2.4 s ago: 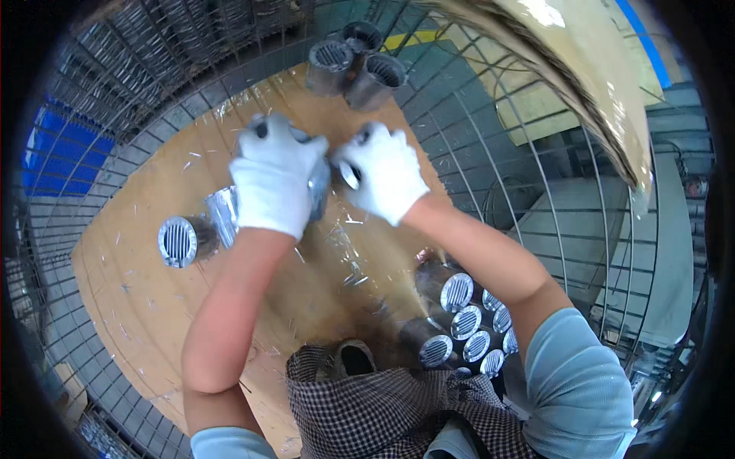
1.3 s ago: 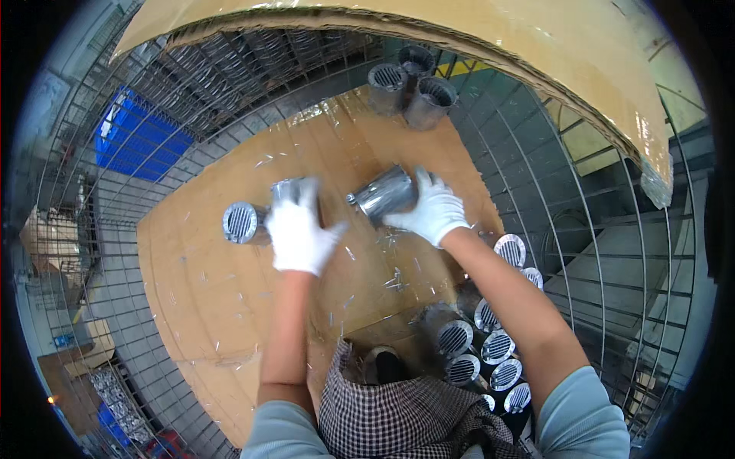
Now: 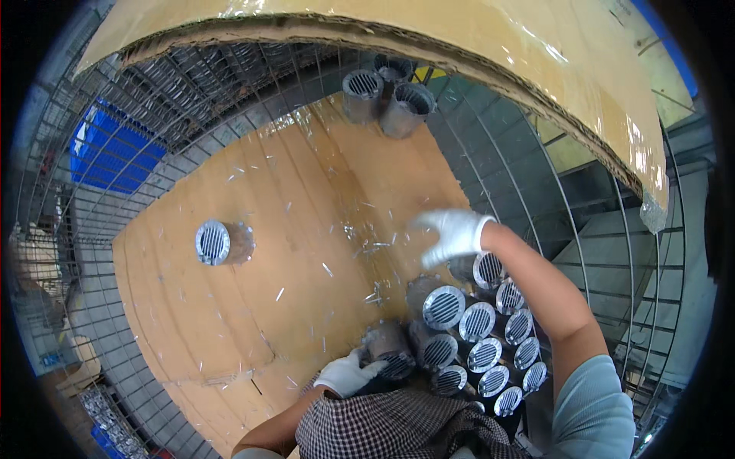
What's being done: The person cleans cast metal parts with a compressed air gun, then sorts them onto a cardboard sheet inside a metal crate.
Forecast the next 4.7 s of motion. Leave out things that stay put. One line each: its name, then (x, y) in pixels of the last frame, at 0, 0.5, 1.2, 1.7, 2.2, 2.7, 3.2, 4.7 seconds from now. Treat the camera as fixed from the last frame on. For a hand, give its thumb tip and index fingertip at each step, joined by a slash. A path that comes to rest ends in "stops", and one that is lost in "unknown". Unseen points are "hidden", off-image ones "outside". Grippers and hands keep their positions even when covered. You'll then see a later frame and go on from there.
cast metal cylinder: (223, 242) (223, 242) (223, 242) (227, 238) (279, 331) (327, 386) (328, 419) (378, 430)
bunch of cast metal cylinders: (388, 98) (383, 112) (376, 97) (381, 238) (458, 296) (532, 360) (548, 420) hidden
left hand: (387, 360)/(362, 343) (361, 335)/(357, 331) (314, 317)/(314, 317) (243, 250)/(206, 212) (295, 347)/(249, 321) (341, 397)/(298, 384) (345, 426)/(300, 420) (395, 434)/(364, 417)
right hand: (428, 259)/(416, 221) (380, 112)/(390, 77) (366, 121)/(384, 76) (400, 282)/(383, 220) (472, 351)/(492, 256) (536, 411)/(557, 333) (544, 455)/(571, 386) unknown

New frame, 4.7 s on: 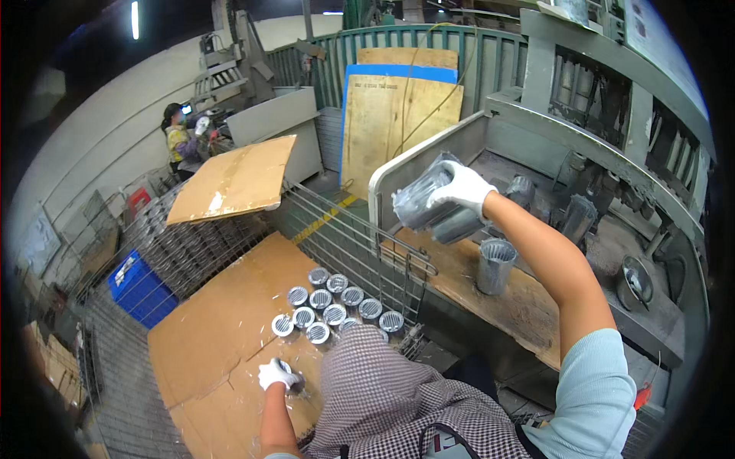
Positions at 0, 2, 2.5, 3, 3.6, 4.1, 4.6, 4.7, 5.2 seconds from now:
bunch of cast metal cylinders: (439, 202) (434, 219) stops
cast metal cylinder: (495, 266) (495, 266) (495, 266) (495, 266) (495, 266) (489, 268) (512, 188) (515, 193) (508, 200)
cast metal cylinder: (519, 193) (519, 193) (511, 193) (568, 229) (574, 223) stops
cast metal cylinder: (578, 219) (578, 219) (568, 229) (549, 304) stops
left hand: (301, 379)/(278, 366) (447, 270)/(446, 266) (524, 210)/(509, 204) (566, 237)/(561, 232) (531, 231)/(510, 231) (495, 248)/(488, 251) (517, 198)/(510, 194) (522, 206)/(511, 197) (519, 218)/(503, 208)
right hand: (431, 204)/(439, 168) (607, 333)/(612, 330) (564, 232)/(568, 231) (560, 295)/(571, 285) (558, 246)/(569, 252) (572, 260)/(578, 263) (611, 364)/(618, 361) (613, 366)/(621, 362) (619, 368)/(625, 366)

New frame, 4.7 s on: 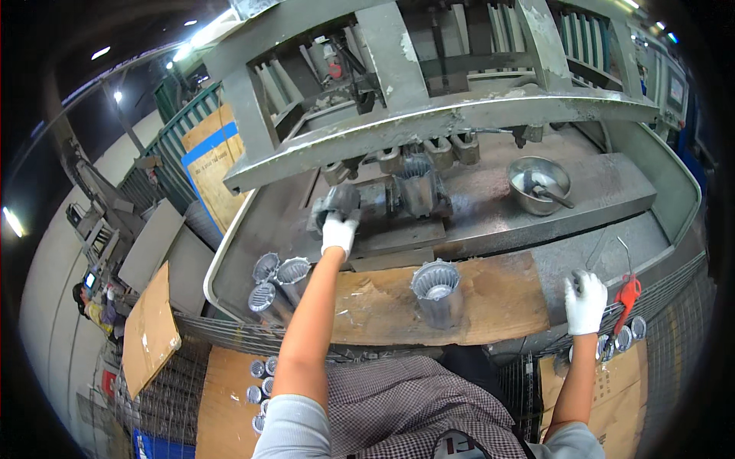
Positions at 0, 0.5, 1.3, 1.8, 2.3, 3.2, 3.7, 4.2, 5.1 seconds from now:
cast metal cylinder: (438, 294) (438, 294) (441, 288) (469, 294) (452, 302) (442, 299) (410, 296) (414, 305) (414, 307)
red compressed air gun: (628, 295) (628, 295) (629, 280) (505, 325) (491, 334) (550, 300) (637, 288) (630, 293) (630, 293)
small dark-handled brush: (550, 195) (550, 195) (550, 195) (550, 195) (550, 195) (550, 195) (550, 195) (550, 195) (539, 184)
left hand: (355, 210)/(344, 206) (364, 219)/(347, 219) (457, 302)/(418, 251) (476, 311)/(479, 265) (464, 317)/(457, 284) (458, 314)/(443, 285) (412, 301)/(393, 261) (442, 276)/(434, 254) (439, 284)/(432, 261)
right hand: (569, 283)/(576, 274) (578, 280)/(584, 275) (617, 284)/(640, 268) (487, 338)/(501, 315) (478, 347)/(492, 321) (531, 314)/(552, 309) (625, 288)/(645, 282) (584, 281)/(587, 297) (544, 196)/(549, 187)

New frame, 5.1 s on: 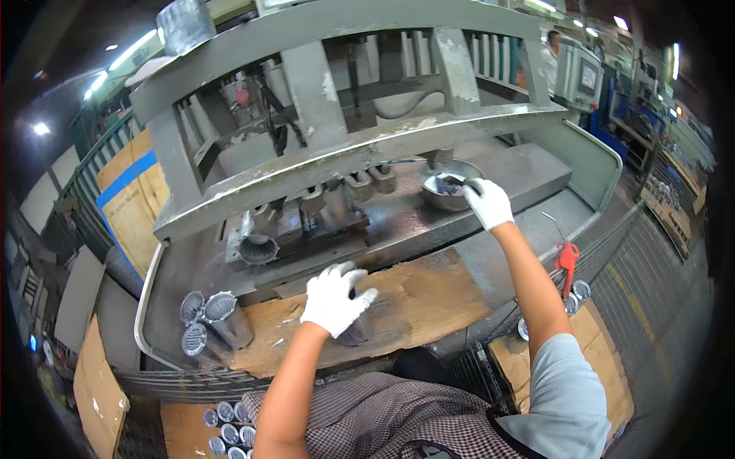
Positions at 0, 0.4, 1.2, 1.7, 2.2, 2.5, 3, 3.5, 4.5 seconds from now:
cast metal cylinder: (354, 321) (356, 321) (343, 310) (369, 311) (399, 344) (410, 352) (422, 357) (619, 300) (586, 322)
small dark-handled brush: (457, 181) (355, 177) (461, 178) (464, 190) stops
left hand: (374, 293)/(362, 272) (379, 289)/(363, 262) (351, 328)/(330, 302) (363, 345)/(351, 321) (378, 382)/(377, 350) (395, 394)/(391, 355) (409, 399)/(397, 337) (382, 344)/(363, 282) (360, 352)/(351, 329)
right hand: (464, 191)/(467, 183) (359, 186)/(366, 178) (463, 179)/(473, 174) (477, 223)/(494, 202) (453, 306)/(411, 309) (445, 330)/(387, 322) (451, 326)/(404, 321) (634, 310)/(632, 290) (578, 324)/(594, 309)

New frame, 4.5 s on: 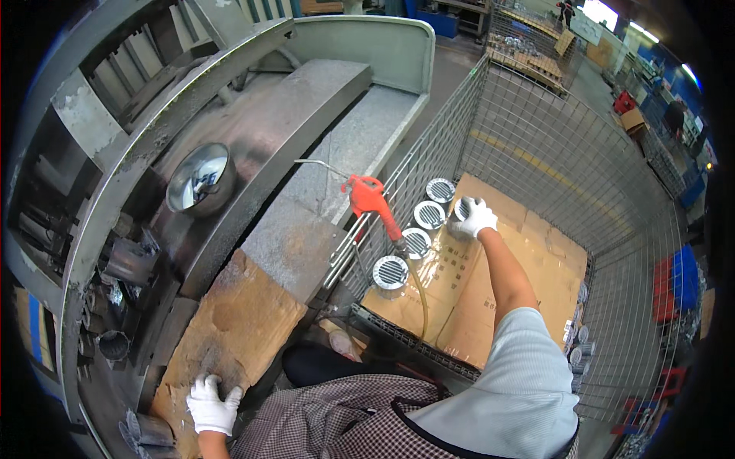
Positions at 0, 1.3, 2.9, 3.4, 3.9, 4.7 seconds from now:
cast metal cylinder: (149, 429) (163, 428) (164, 418) stops
left hand: (238, 395)/(216, 382) (144, 407)/(147, 411) (220, 358)/(207, 339) (195, 359)/(188, 354) (215, 369)/(207, 361) (212, 385)/(201, 382)
right hand: (455, 224)/(467, 197) (324, 194)/(336, 182) (325, 163)/(333, 150) unknown

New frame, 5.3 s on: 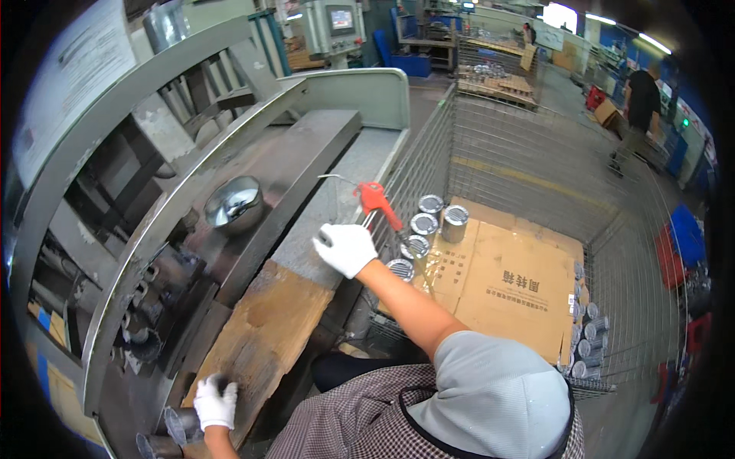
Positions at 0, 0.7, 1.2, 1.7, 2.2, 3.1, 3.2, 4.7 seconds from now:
left hand: (232, 388)/(220, 378) (228, 384)/(213, 374) (233, 385)/(219, 376) (246, 391)/(237, 384) (248, 389)/(239, 382) (260, 385)/(251, 381) (261, 382)/(252, 380) (157, 344)/(154, 347)
right hand: (315, 240)/(328, 240) (315, 241)/(329, 241) (315, 242)/(328, 241) (314, 243)/(327, 242) (314, 243)/(331, 244) (330, 244)/(338, 241) (332, 243)/(340, 240) (231, 339)/(229, 322)

